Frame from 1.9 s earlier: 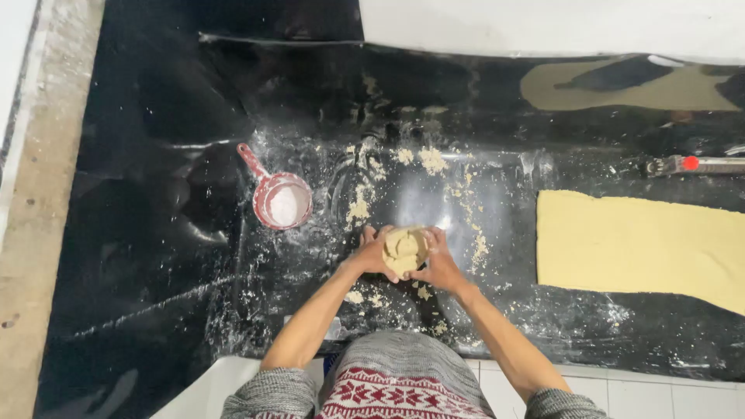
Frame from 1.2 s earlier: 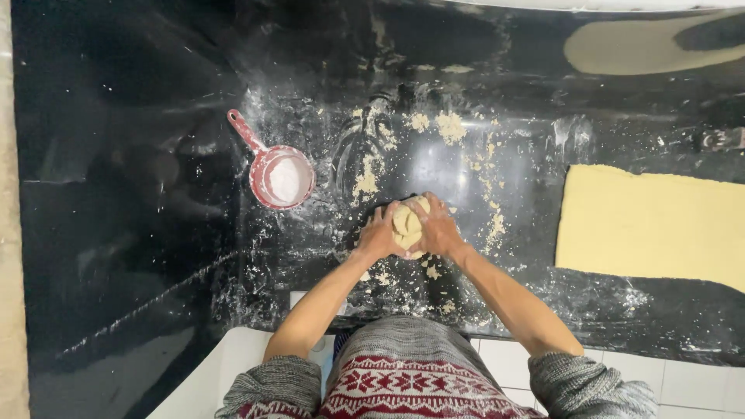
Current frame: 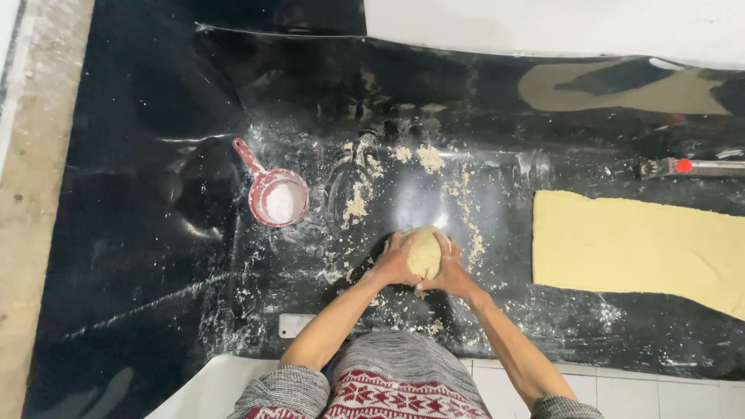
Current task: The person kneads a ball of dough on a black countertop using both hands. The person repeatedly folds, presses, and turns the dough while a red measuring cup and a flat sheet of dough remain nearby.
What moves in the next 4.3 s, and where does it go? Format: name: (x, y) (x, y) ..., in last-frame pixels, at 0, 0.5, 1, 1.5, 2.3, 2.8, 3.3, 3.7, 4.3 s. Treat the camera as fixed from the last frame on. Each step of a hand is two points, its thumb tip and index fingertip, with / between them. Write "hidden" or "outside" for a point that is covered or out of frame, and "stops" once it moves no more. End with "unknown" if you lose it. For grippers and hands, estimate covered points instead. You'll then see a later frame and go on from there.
ball of pale yellow dough: (424, 254) (422, 239) (419, 233) (413, 240) (411, 228) (418, 260) (418, 241) stops
left hand: (424, 284)/(417, 237) (422, 263)/(413, 220) (420, 255)/(411, 211) (409, 273)/(393, 220) (407, 255)/(394, 213) (414, 290)/(406, 234) (418, 254)/(408, 220) (419, 251)/(406, 219) (413, 274)/(408, 223)
right hand: (409, 289)/(433, 233) (411, 252)/(427, 214) (415, 244)/(426, 210) (402, 264)/(432, 218) (405, 232)/(424, 207) (406, 291)/(431, 238) (411, 250)/(428, 218) (415, 246)/(426, 217) (399, 269)/(430, 221)

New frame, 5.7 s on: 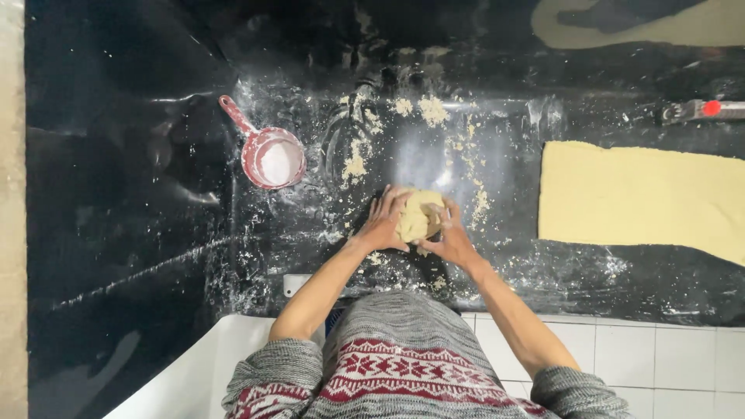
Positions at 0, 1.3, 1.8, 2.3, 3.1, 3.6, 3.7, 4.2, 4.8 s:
ball of pale yellow dough: (419, 215) (415, 195) (400, 199) (413, 198) (407, 201) (417, 215) (412, 212) (408, 195) (407, 212)
left hand: (408, 253)/(410, 196) (430, 191)/(408, 175) (395, 218)/(387, 178) (403, 231)/(405, 177) (402, 222)/(394, 177) (404, 198)/(404, 197) (406, 199)/(403, 193) (401, 153)/(398, 154) (414, 181)/(412, 191)
right hand: (415, 243)/(426, 202) (418, 154)/(414, 156) (406, 200)/(416, 180) (408, 224)/(417, 173) (408, 212)/(415, 181) (427, 214)/(428, 212) (411, 204)/(415, 194) (404, 152)/(407, 157) (418, 193)/(416, 183)

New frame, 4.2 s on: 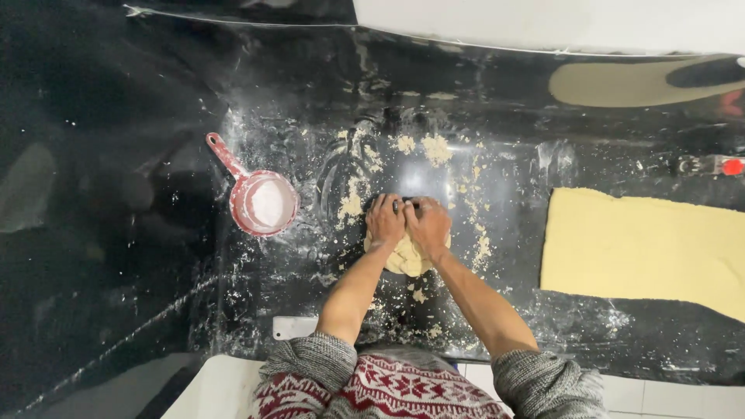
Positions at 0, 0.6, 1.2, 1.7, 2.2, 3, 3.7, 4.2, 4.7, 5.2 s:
ball of pale yellow dough: (406, 247) (404, 264) (415, 292) (414, 268) (409, 241) (397, 273) (399, 245) (395, 269) (407, 274) (406, 262)
left hand: (401, 201)/(398, 200) (414, 231)/(411, 238) (411, 266)/(408, 261) (407, 249)/(407, 242) (415, 208)/(408, 211) (391, 253)/(389, 242) (391, 209)/(385, 212) (385, 275)/(389, 241) (396, 285)/(401, 246) (404, 289)/(411, 238)
right hand: (404, 202)/(407, 204) (417, 250)/(416, 236) (421, 269)/(423, 264) (420, 242)/(422, 243) (424, 213)/(425, 215) (398, 260)/(406, 252) (408, 213)/(407, 215) (398, 282)/(409, 251) (413, 295)/(415, 256) (412, 243)/(416, 239)

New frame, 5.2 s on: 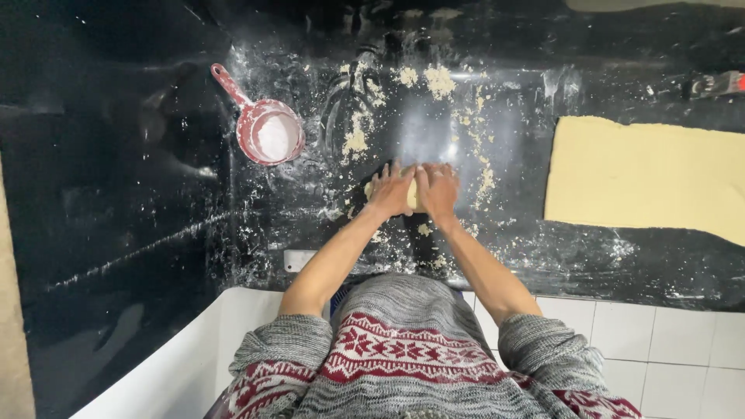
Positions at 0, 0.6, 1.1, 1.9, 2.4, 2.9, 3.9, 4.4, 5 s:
ball of pale yellow dough: (410, 191) (405, 169) (421, 167) (412, 193) (412, 174) (416, 181) (414, 175) (416, 160) (415, 185)
left hand: (408, 219)/(415, 169) (409, 181)/(404, 142) (418, 185)/(422, 143) (407, 221)/(409, 174) (415, 187)/(404, 150) (419, 194)/(410, 165) (406, 209)/(406, 154) (412, 188)/(408, 142) (406, 202)/(411, 174)
right hand: (416, 167)/(419, 167) (418, 138)/(418, 144) (429, 130)/(430, 139) (412, 180)/(421, 175) (418, 148)/(422, 153) (422, 147)/(425, 155) (423, 209)/(413, 151) (423, 183)/(417, 138) (426, 208)/(427, 176)

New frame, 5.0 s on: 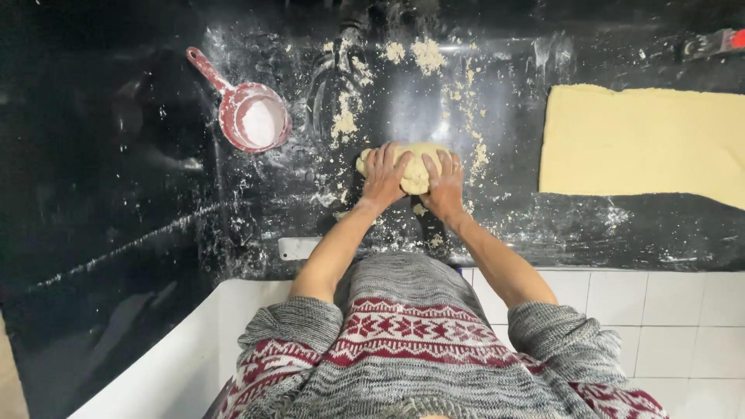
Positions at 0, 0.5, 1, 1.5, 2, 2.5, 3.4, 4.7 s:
ball of pale yellow dough: (412, 166) (411, 192) (408, 189) (411, 183) (408, 168) (410, 142) (411, 95) (410, 47)
left hand: (404, 185)/(408, 155) (394, 221)/(408, 173) (388, 206)/(401, 173) (396, 208)/(402, 168) (392, 186)/(403, 147) (396, 168)/(398, 116) (393, 110)/(402, 75) (399, 89)/(397, 25)
right hand: (425, 189)/(424, 156) (420, 232)/(420, 175) (416, 210)/(419, 172) (421, 206)/(427, 157) (421, 198)/(421, 146) (422, 167)/(420, 115) (417, 124)/(416, 69) (417, 85)/(422, 25)

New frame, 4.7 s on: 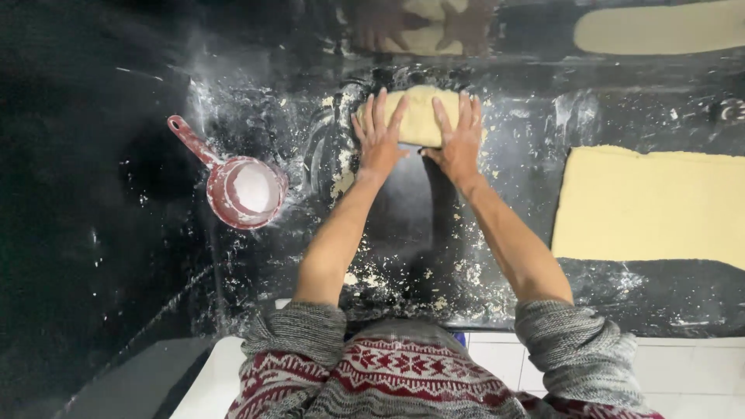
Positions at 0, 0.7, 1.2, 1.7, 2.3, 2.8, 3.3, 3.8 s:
ball of pale yellow dough: (420, 116) (424, 144) (419, 248) (414, 244) (425, 211) (421, 255) (416, 236) (422, 222)
left hand: (407, 154)/(406, 97) (402, 169)/(403, 117) (401, 264)/(399, 220) (405, 277)/(414, 244) (410, 226)/(417, 184) (398, 273)/(407, 222) (397, 257)/(413, 220) (405, 240)/(412, 192)
right hand: (426, 154)/(434, 99) (434, 174)/(440, 126) (427, 280)/(435, 230) (420, 277)/(421, 248) (434, 240)/(437, 190) (438, 284)/(436, 239) (418, 272)/(427, 225) (423, 250)/(433, 204)

